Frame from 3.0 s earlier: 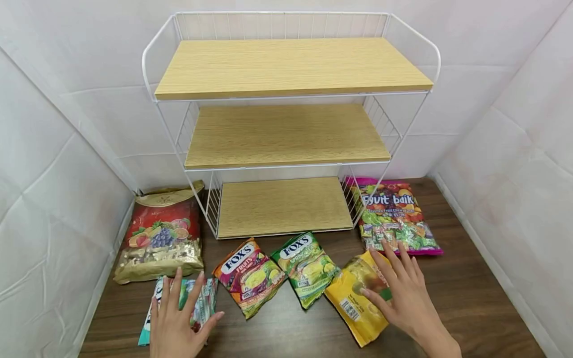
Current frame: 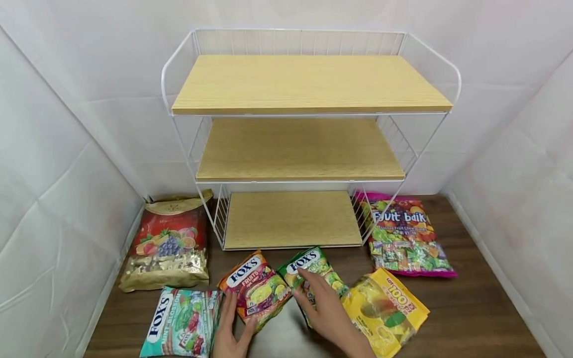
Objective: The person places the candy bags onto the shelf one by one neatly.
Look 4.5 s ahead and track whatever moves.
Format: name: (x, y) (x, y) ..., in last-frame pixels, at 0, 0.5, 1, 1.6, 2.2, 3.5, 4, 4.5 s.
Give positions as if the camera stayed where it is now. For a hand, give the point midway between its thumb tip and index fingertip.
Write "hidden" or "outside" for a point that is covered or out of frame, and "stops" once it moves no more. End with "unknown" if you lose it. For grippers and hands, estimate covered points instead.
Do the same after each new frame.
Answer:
right hand: (298, 275) (284, 278) (275, 279) (272, 280) (273, 277) (270, 288) (267, 297) (270, 296)

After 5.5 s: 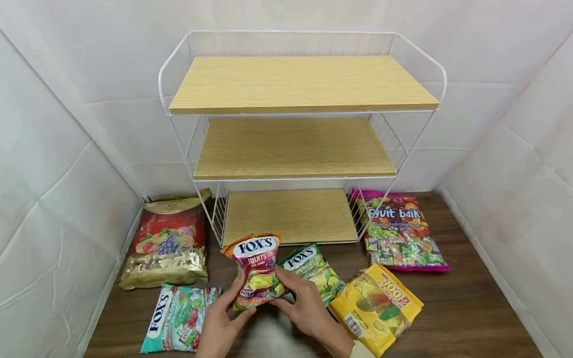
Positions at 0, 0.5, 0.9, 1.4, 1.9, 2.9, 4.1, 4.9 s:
orange and purple Fox's Fruits candy bag: (256, 271) (257, 262) (254, 255) (248, 246) (246, 237) (246, 209) (245, 167) (243, 134)
left hand: (255, 283) (254, 278) (249, 273) (242, 267) (237, 260) (236, 237) (233, 200) (231, 168)
right hand: (274, 278) (276, 272) (274, 267) (273, 261) (271, 255) (273, 231) (271, 194) (270, 166)

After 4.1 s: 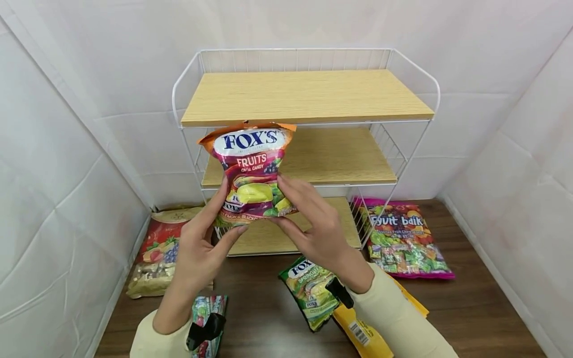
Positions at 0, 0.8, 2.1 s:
orange and purple Fox's Fruits candy bag: (252, 173) (250, 143) (256, 115)
left hand: (240, 205) (239, 174) (240, 132)
right hand: (277, 199) (275, 172) (280, 134)

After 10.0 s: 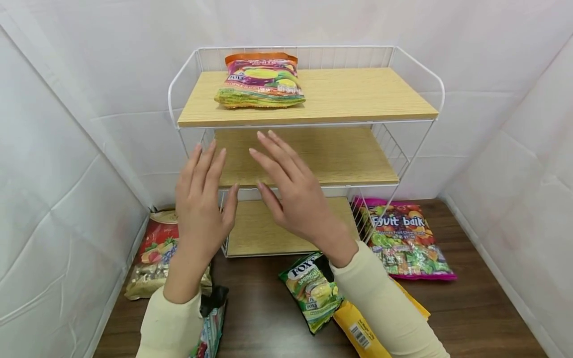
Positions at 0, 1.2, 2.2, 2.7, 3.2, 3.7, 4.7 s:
teal Fox's mint candy bag: (207, 330) (207, 330) (207, 330) (182, 325) (189, 322) (197, 323) (233, 313)

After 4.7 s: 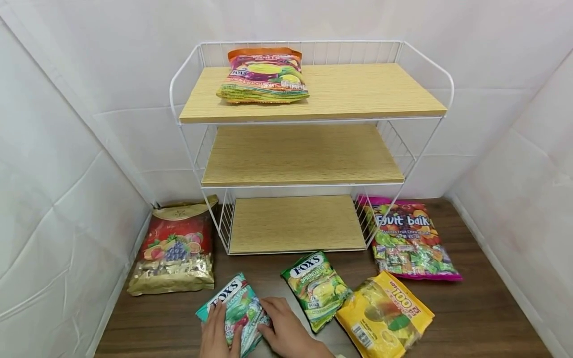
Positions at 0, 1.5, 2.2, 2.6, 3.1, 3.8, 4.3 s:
teal Fox's mint candy bag: (234, 313) (239, 307) (245, 302) (251, 300) (257, 303) (267, 296) (270, 296)
left hand: (238, 310) (232, 311) (239, 301) (246, 301) (252, 304) (261, 298) (262, 299)
right hand: (262, 307) (263, 300) (265, 299) (269, 297) (275, 299) (285, 296) (288, 297)

